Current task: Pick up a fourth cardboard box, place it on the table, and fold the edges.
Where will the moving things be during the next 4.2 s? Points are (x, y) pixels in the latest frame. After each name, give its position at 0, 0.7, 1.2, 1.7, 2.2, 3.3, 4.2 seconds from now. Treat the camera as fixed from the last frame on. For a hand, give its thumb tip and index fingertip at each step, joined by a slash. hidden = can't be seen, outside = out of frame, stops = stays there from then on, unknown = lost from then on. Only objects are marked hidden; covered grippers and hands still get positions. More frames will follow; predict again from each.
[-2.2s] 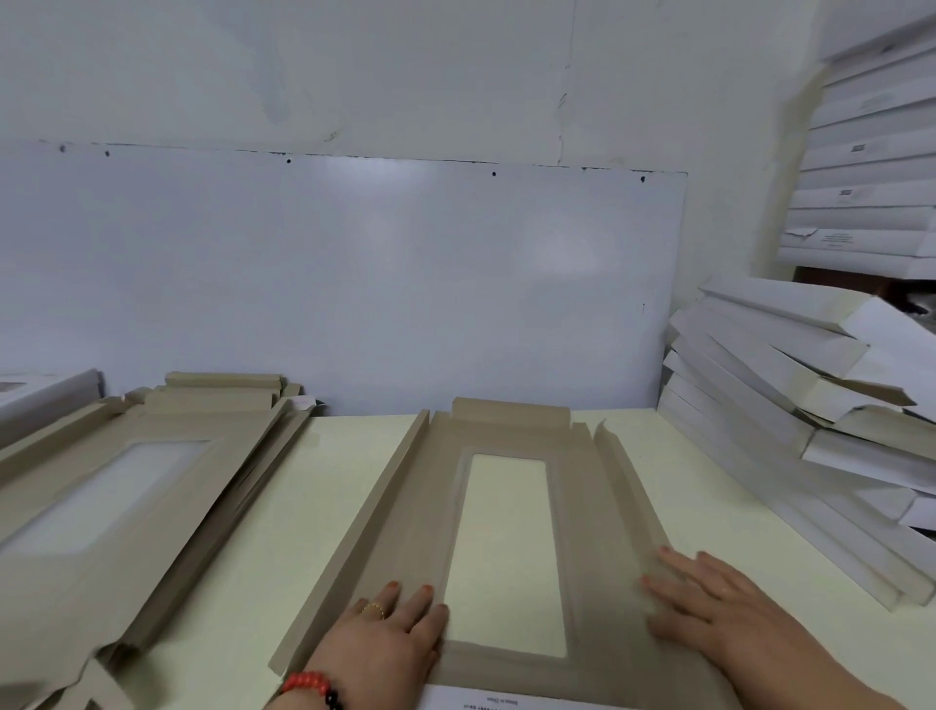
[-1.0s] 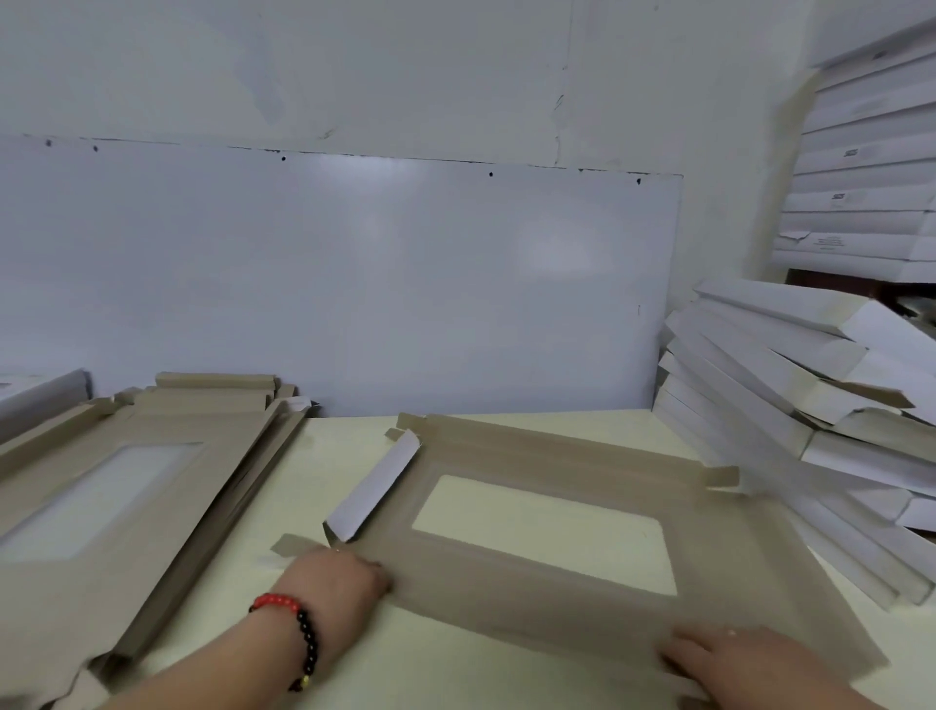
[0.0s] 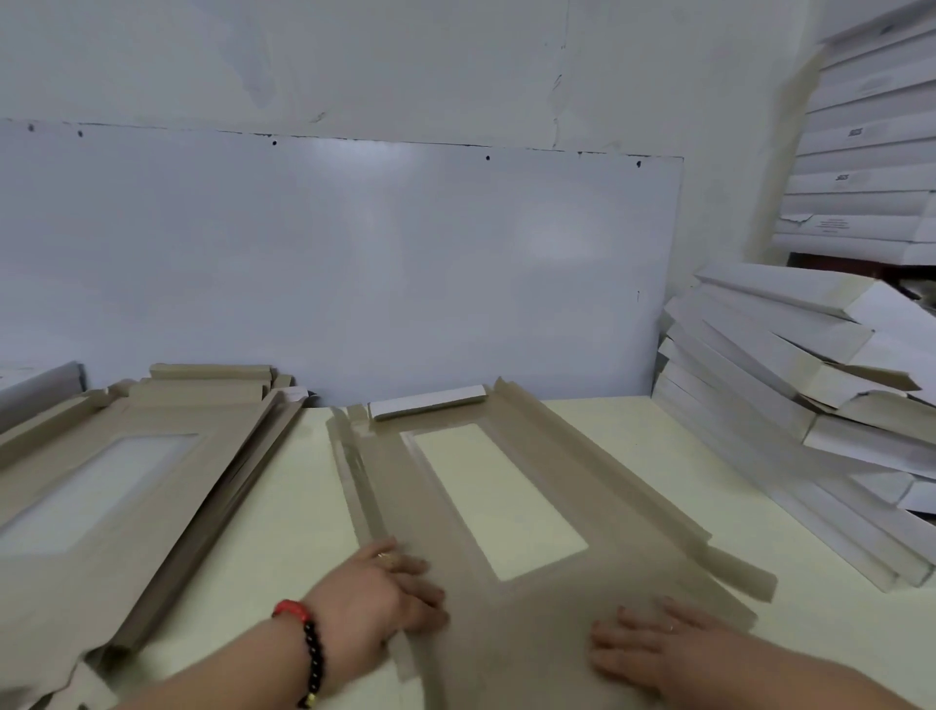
cardboard box with a clear window: (512, 527) (505, 518) (502, 516) (497, 506) (501, 506) (500, 512) (501, 518)
left hand: (371, 690)/(431, 658) (425, 650)/(434, 643) (440, 591)/(435, 585) (505, 582)/(492, 522) (438, 576)/(422, 530) (504, 607)/(485, 580) outside/(434, 694)
right hand: (633, 642)/(578, 671) (607, 678)/(561, 634) (609, 593)/(606, 545) (505, 579)/(509, 555) (607, 573)/(606, 521) (515, 685)/(517, 608) outside/(574, 674)

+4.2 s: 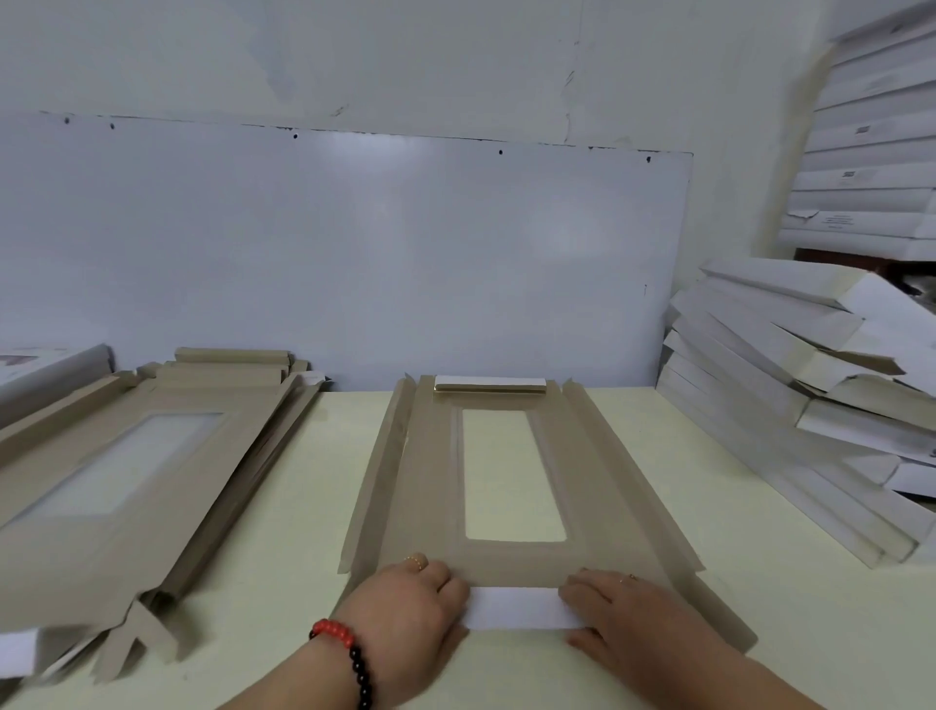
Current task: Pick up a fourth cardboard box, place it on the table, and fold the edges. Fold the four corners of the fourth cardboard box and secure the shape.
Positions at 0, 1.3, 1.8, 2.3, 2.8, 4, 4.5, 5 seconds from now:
left hand: (462, 664)/(448, 643) (440, 535)/(418, 500) (465, 605)/(460, 559) (441, 709)/(445, 664) (377, 522)/(360, 483) (413, 522)/(421, 527) (434, 534)/(435, 548) (404, 595)/(442, 607)
right hand: (576, 686)/(576, 632) (608, 538)/(604, 508) (610, 612)/(600, 574) (620, 671)/(595, 652) (686, 535)/(678, 520) (633, 535)/(605, 512) (625, 536)/(621, 544) (673, 609)/(617, 598)

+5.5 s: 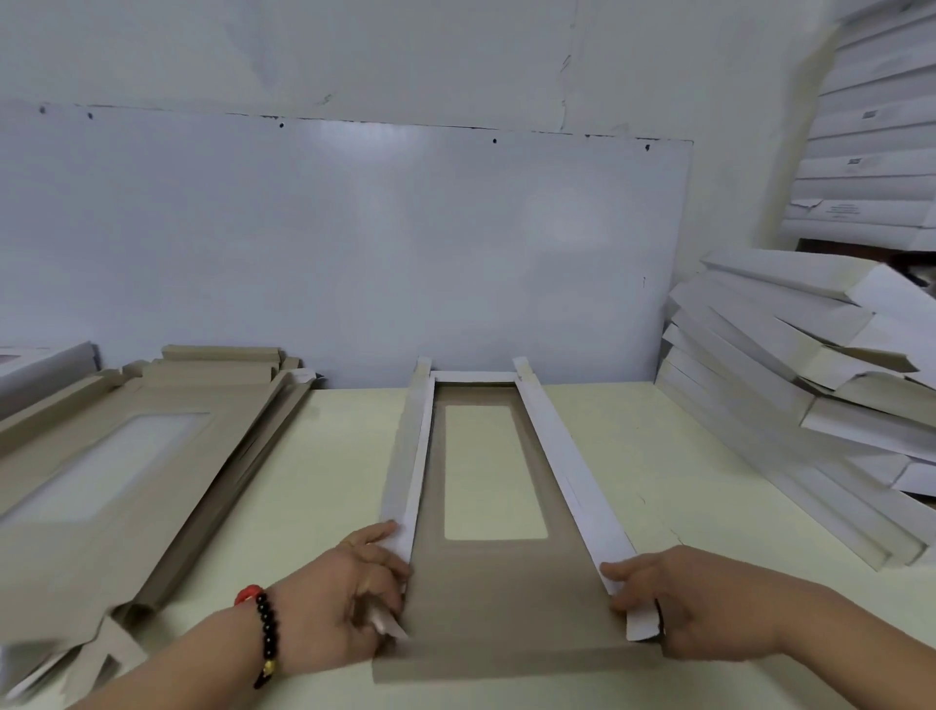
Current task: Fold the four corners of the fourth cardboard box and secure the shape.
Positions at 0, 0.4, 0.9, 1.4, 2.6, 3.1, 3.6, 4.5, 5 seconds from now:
left hand: (380, 619)/(400, 621) (425, 610)/(408, 584) (430, 579)/(433, 569) (397, 582)/(417, 578) (367, 606)/(410, 608) (413, 627)/(431, 600) (405, 566)/(406, 532) (433, 598)/(412, 620) (388, 612)/(420, 580)
right hand: (652, 630)/(598, 608) (652, 613)/(626, 640) (624, 663)/(617, 646) (590, 582)/(614, 591) (642, 613)/(588, 584) (659, 629)/(585, 584) (605, 564)/(619, 588) (580, 569)/(609, 603) (516, 654)/(526, 625)

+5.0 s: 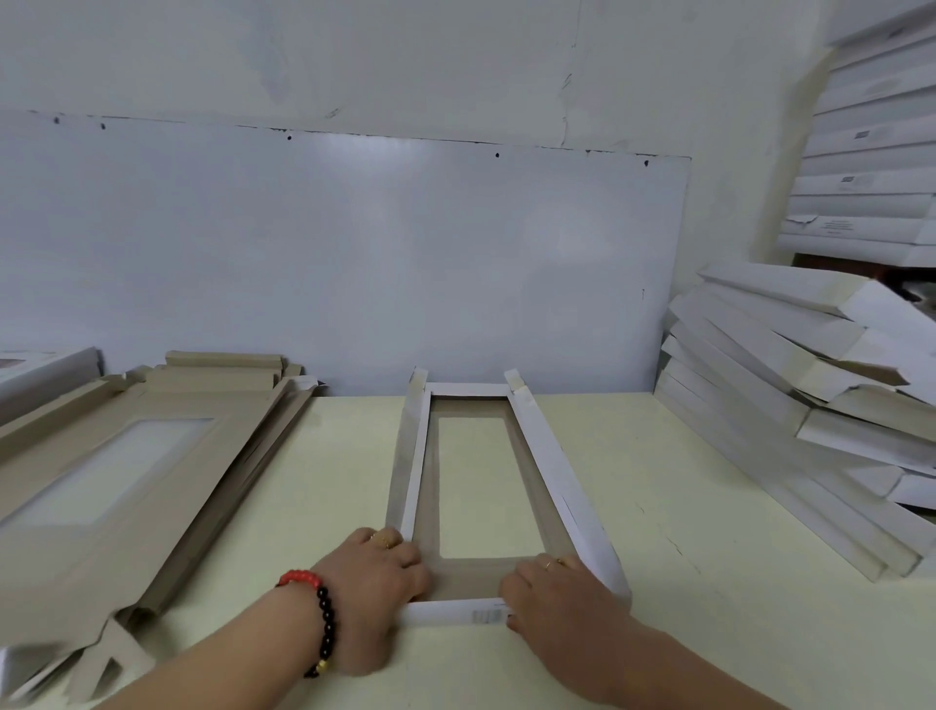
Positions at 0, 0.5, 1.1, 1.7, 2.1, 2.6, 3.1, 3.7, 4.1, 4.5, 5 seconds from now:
left hand: (389, 618)/(421, 587) (375, 595)/(427, 557) (401, 511)/(398, 499) (386, 565)/(392, 562) (365, 557)/(369, 581) (419, 638)/(378, 633) (438, 590)/(437, 596) (456, 594)/(460, 588) (460, 587)/(455, 585) (482, 596)/(469, 579) (475, 602)/(477, 583)
right hand: (516, 662)/(526, 633) (519, 674)/(526, 635) (513, 676)/(522, 641) (509, 596)/(504, 591) (507, 598)/(504, 589) (525, 689)/(532, 653) (582, 541)/(588, 531) (598, 528)/(584, 529) (628, 569)/(616, 585) (588, 576)/(629, 594) (591, 596)/(597, 588)

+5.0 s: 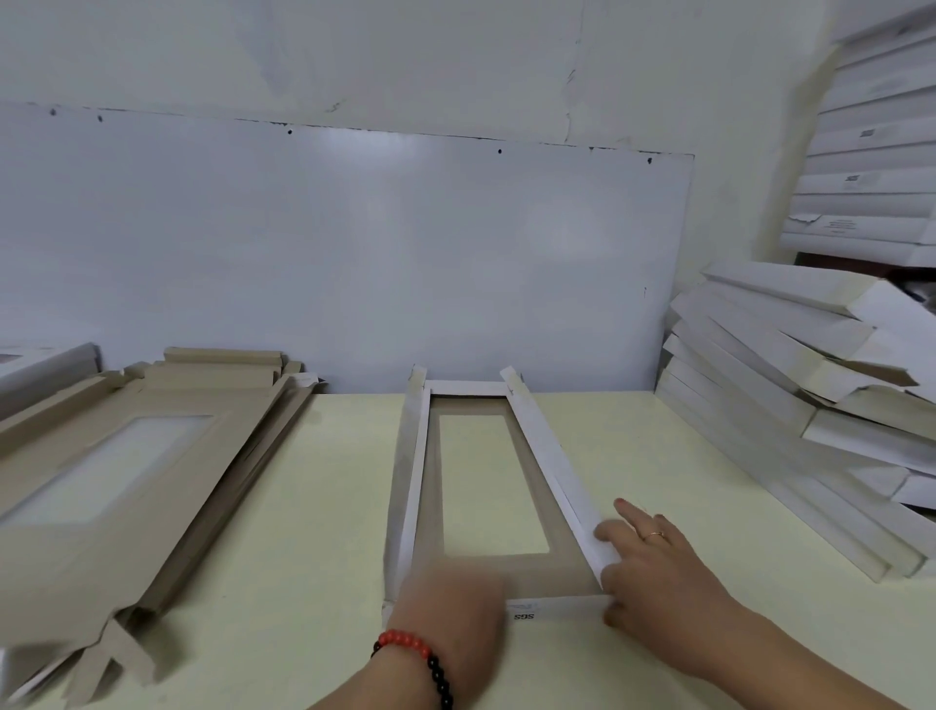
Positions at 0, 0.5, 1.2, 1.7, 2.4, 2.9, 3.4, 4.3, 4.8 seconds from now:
cardboard box with a clear window: (488, 492) (471, 493) (525, 506) (503, 497) (510, 489) (504, 490) (493, 484) (519, 495) (527, 496)
left hand: (479, 602)/(480, 583) (515, 604)/(516, 599) (439, 611)/(451, 587) (345, 511)/(361, 511) (464, 531)/(471, 529) (443, 591)/(466, 594) (420, 570)/(450, 560) (432, 541)/(443, 549) (434, 611)/(458, 598)
right hand: (595, 596)/(601, 588) (535, 695)/(570, 663) (500, 571)/(506, 561) (608, 569)/(605, 566) (514, 630)/(528, 627) (573, 657)/(516, 592) (593, 583)/(576, 538) (617, 640)/(601, 657) (662, 641)/(608, 644)

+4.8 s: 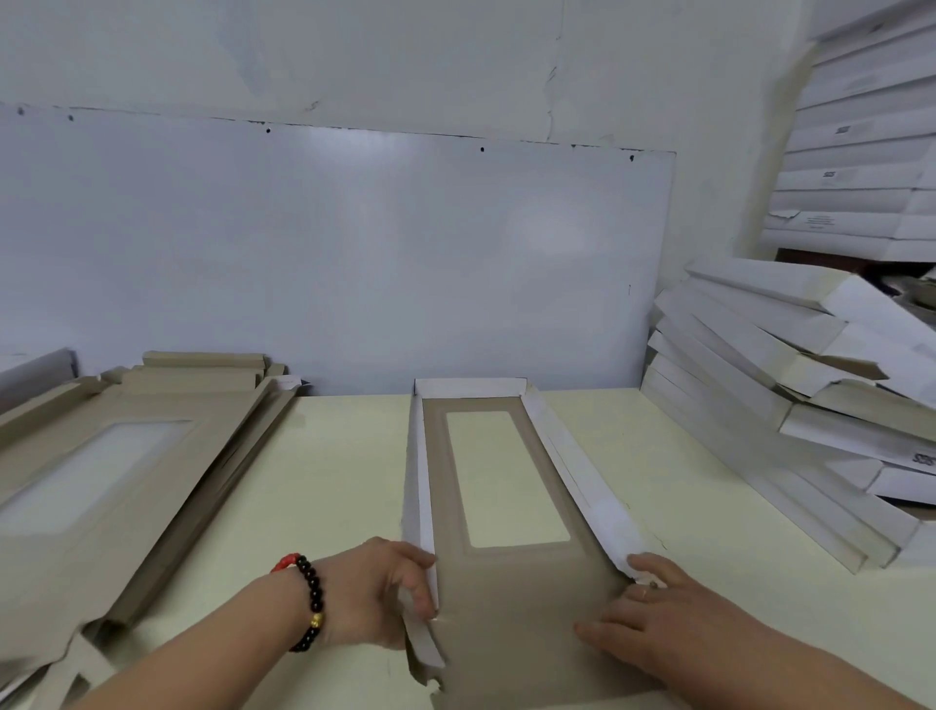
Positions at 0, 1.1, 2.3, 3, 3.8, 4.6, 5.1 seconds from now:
cardboard box with a clear window: (507, 496) (504, 495) (506, 496) (510, 498) (509, 498) (498, 491) (487, 483)
left hand: (414, 615)/(439, 601) (471, 624)/(440, 584) (475, 641)/(436, 584) (475, 641)/(432, 588) (476, 638)/(434, 587) (454, 572)/(441, 578) (434, 566)/(422, 584)
right hand: (642, 639)/(589, 643) (685, 606)/(604, 575) (655, 603)/(639, 602) (677, 621)/(687, 621) (680, 595)/(705, 598) (640, 566)/(588, 555) (628, 570)/(592, 573)

